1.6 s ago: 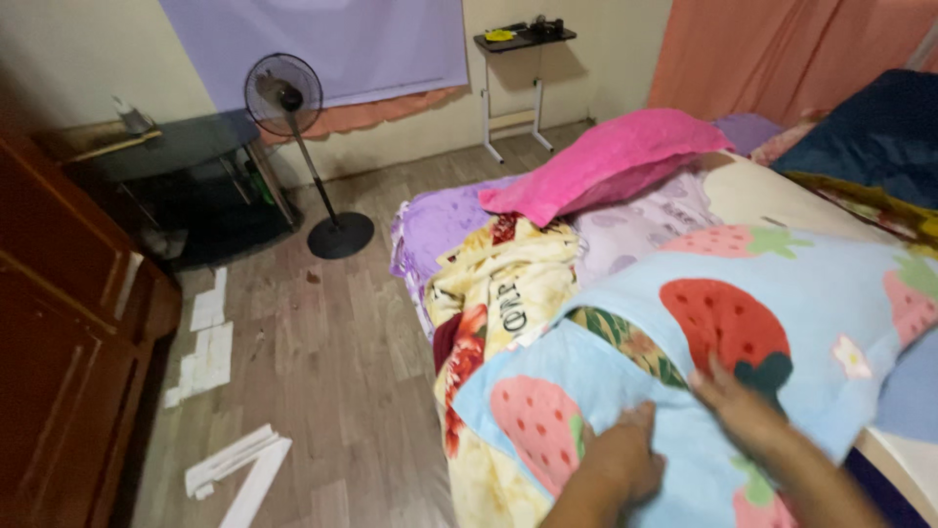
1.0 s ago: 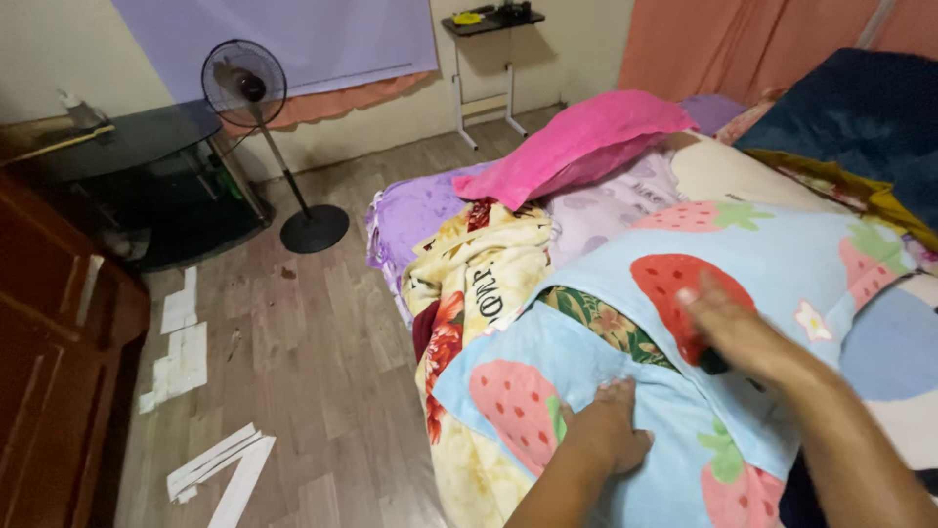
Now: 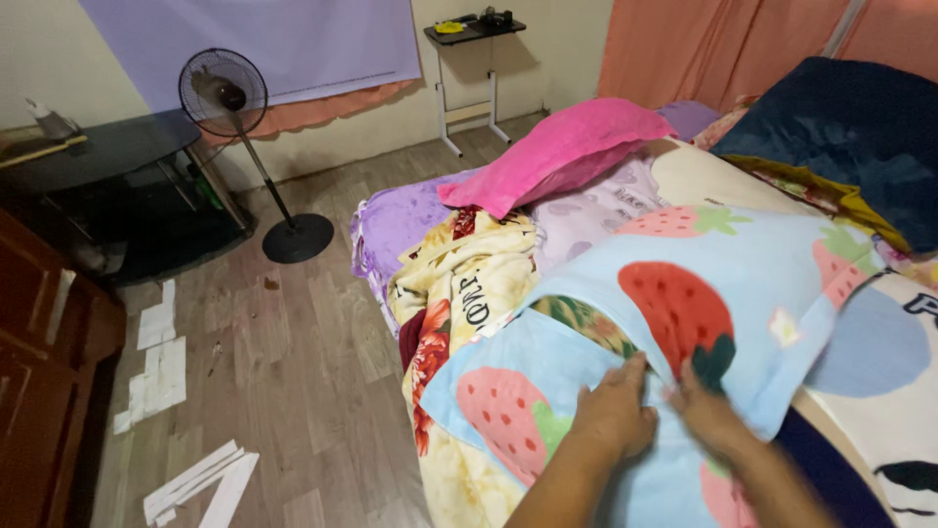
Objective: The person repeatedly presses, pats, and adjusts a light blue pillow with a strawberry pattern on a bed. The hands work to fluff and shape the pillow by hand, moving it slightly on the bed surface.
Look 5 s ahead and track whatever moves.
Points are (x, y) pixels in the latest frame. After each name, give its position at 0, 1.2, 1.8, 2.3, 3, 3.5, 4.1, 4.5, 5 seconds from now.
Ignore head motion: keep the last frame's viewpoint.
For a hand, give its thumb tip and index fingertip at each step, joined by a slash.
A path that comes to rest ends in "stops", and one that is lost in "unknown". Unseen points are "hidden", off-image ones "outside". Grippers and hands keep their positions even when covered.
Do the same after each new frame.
left hand: (654, 419)/(636, 357) (649, 423)/(637, 347) (687, 424)/(654, 351) (659, 428)/(636, 367) (645, 431)/(625, 375) (637, 425)/(618, 367) (627, 416)/(612, 363) (634, 412)/(616, 362) (628, 426)/(615, 375)
right hand: (658, 391)/(685, 361) (715, 344)/(713, 327) (726, 290)/(745, 292) (717, 287)/(730, 272) (638, 342)/(657, 304) (676, 314)/(684, 298) (646, 367)/(651, 342) (655, 363)/(664, 349) (643, 376)/(661, 334)

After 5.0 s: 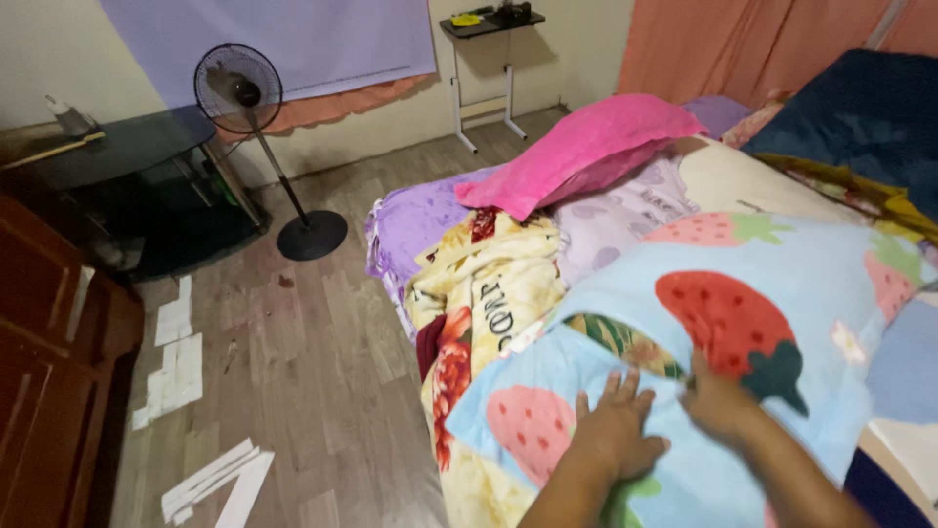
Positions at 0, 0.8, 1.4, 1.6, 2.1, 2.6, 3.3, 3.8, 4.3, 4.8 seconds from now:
light blue strawberry-print pillow: (684, 352) (695, 355) (690, 364) (693, 368) (693, 365) (678, 365) (662, 375) (657, 366) (669, 380) (691, 379)
left hand: (662, 445)/(646, 389) (646, 433)/(648, 398) (654, 447)/(652, 412) (660, 460)/(659, 427) (646, 463)/(641, 410) (597, 465)/(601, 412) (557, 466)/(568, 414) (569, 470)/(582, 420) (612, 478)/(627, 428) (684, 482)/(690, 429)
right hand: (673, 389)/(693, 344) (681, 392)/(712, 350) (723, 374)/(745, 344) (660, 439)/(679, 412) (651, 424)/(662, 437) (639, 400)/(655, 402) (599, 404)/(615, 410) (629, 443)/(653, 461) (661, 462)/(689, 492) (691, 473)/(713, 514)

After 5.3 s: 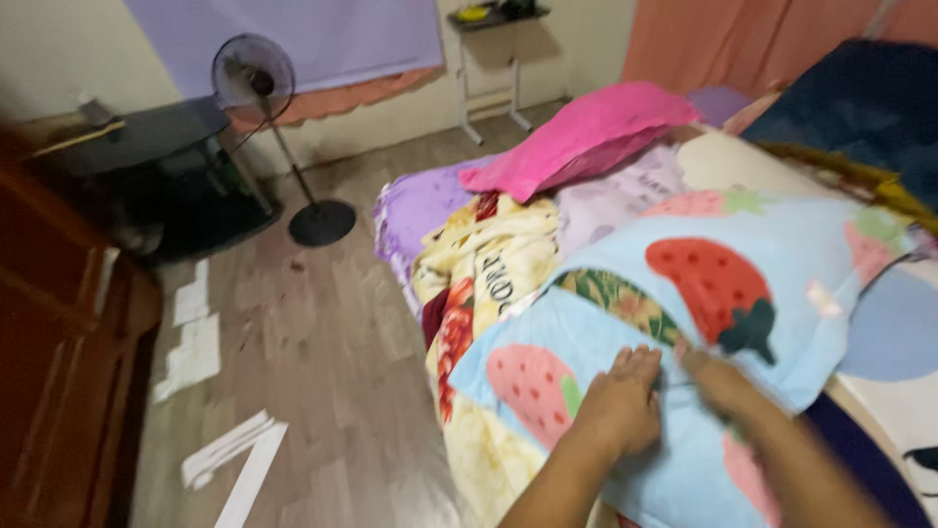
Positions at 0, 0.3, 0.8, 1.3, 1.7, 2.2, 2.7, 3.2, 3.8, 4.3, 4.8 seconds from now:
light blue strawberry-print pillow: (677, 323) (672, 321) (670, 320) (671, 308) (650, 273) (648, 302) (645, 299) (646, 288) (653, 305) stops
left hand: (654, 404)/(653, 357) (650, 400)/(648, 354) (649, 372)/(649, 330) (632, 345)/(612, 279) (585, 310)/(574, 296) (655, 336)/(648, 301) (635, 361)/(630, 311) (675, 354)/(672, 304) (689, 358)/(673, 315) (682, 365)/(667, 317) (672, 364)/(665, 327)
right hand: (682, 351)/(689, 368) (674, 339)/(680, 342) (701, 349)/(746, 305) (713, 343)/(750, 307) (686, 249)/(692, 232) (740, 340)/(738, 319) (678, 309)/(685, 325) (733, 273)/(725, 255) (696, 330)/(698, 315) (671, 310)/(679, 287) (673, 281)/(666, 293)

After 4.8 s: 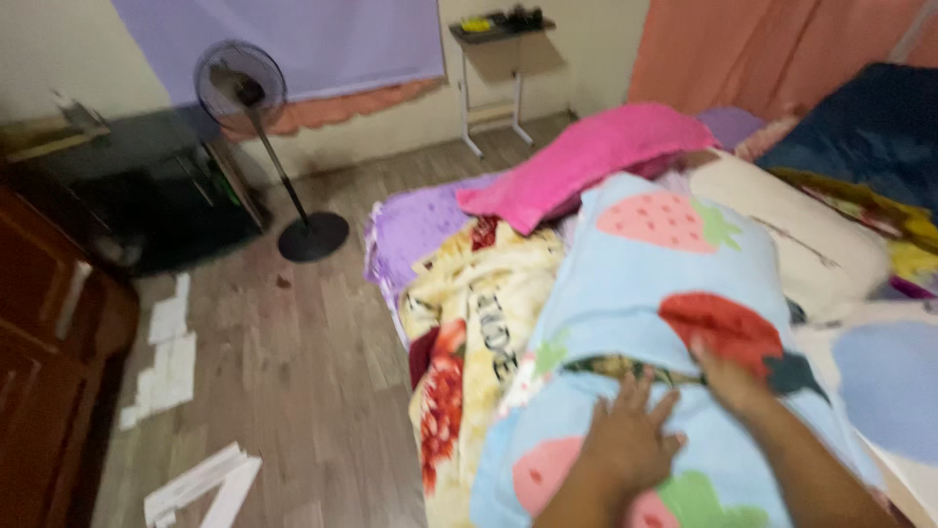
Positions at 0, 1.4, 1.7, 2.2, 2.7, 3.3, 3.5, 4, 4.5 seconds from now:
left hand: (689, 442)/(679, 392) (661, 405)/(651, 379) (690, 418)/(677, 378) (652, 409)/(639, 360) (668, 429)/(653, 378) (662, 437)/(653, 388) (654, 432)/(645, 385) (661, 419)/(661, 381) (662, 421)/(657, 378)
right hand: (686, 334)/(675, 342) (710, 377)/(712, 382) (703, 407)/(708, 392) (713, 370)/(720, 358) (692, 345)/(683, 374) (652, 369)/(661, 373) (673, 364)/(678, 373) (670, 365)/(681, 375) (667, 368)/(669, 382)

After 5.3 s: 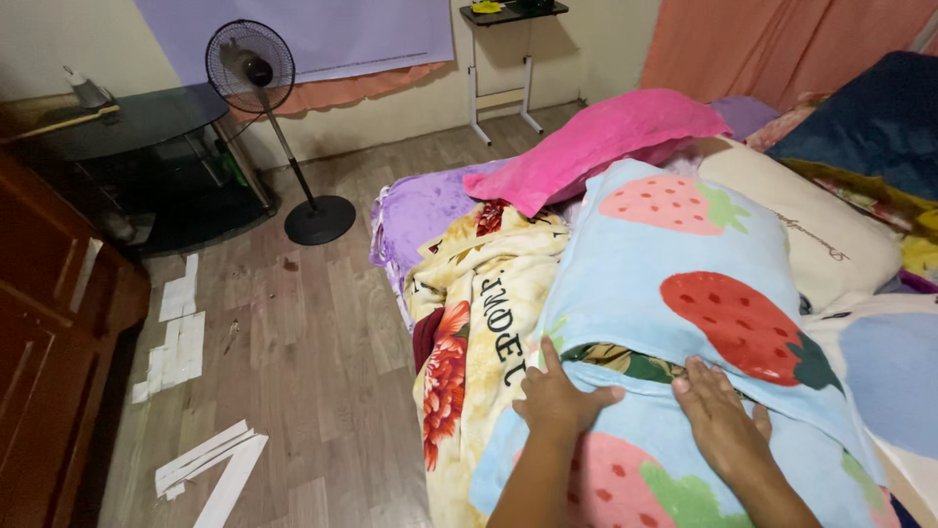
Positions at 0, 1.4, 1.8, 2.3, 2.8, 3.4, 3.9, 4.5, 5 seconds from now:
light blue strawberry-print pillow: (677, 348) (770, 366) (751, 370) (776, 371) (768, 369) (766, 379) (754, 368) (742, 374) (748, 367)
left hand: (625, 396)/(539, 340) (712, 371)/(704, 370) (668, 369)/(667, 369) (669, 370)/(660, 362) (695, 379)/(690, 367) (688, 375)/(685, 367) (687, 423)/(694, 384) (673, 417)/(671, 365) (663, 406)/(665, 363)
right hand: (679, 389)/(693, 365) (726, 383)/(727, 379) (694, 366)/(681, 369) (704, 376)/(675, 397) (698, 419)/(686, 417) (725, 380)/(701, 388) (715, 392)/(691, 404) (774, 359)/(751, 382) (684, 381)/(675, 394)

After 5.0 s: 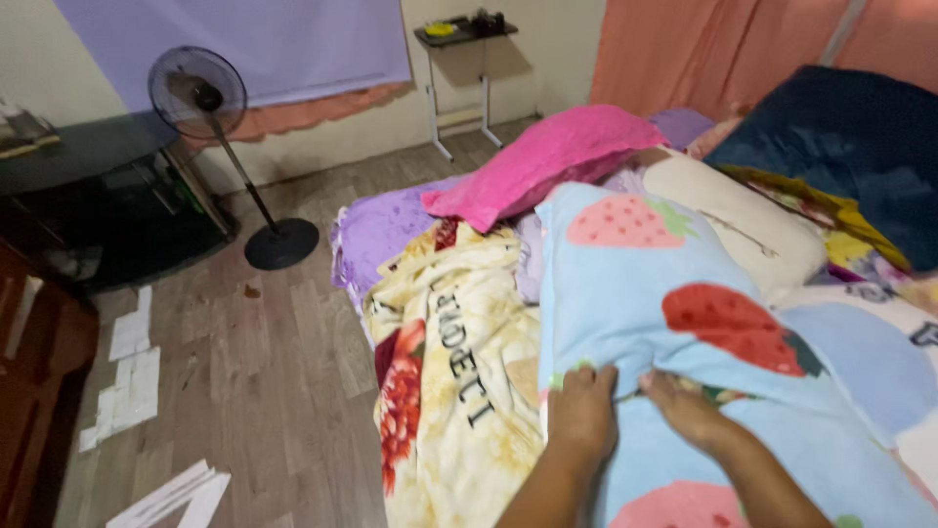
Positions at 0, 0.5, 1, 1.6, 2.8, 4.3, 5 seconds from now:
light blue strawberry-print pillow: (686, 362) (680, 367) (678, 354) (703, 364) (772, 420) (724, 427) (730, 418)
left hand: (609, 404)/(610, 364) (613, 414)/(604, 375) (616, 412)/(597, 371) (628, 415)/(556, 382) (693, 462)/(675, 471) (646, 457)/(606, 467) (628, 420)/(614, 428)
right hand: (631, 380)/(628, 394) (643, 357)/(657, 360) (654, 358)/(664, 361) (655, 409)/(686, 364) (720, 420)/(734, 403) (663, 426)/(684, 451) (722, 372)/(732, 383)

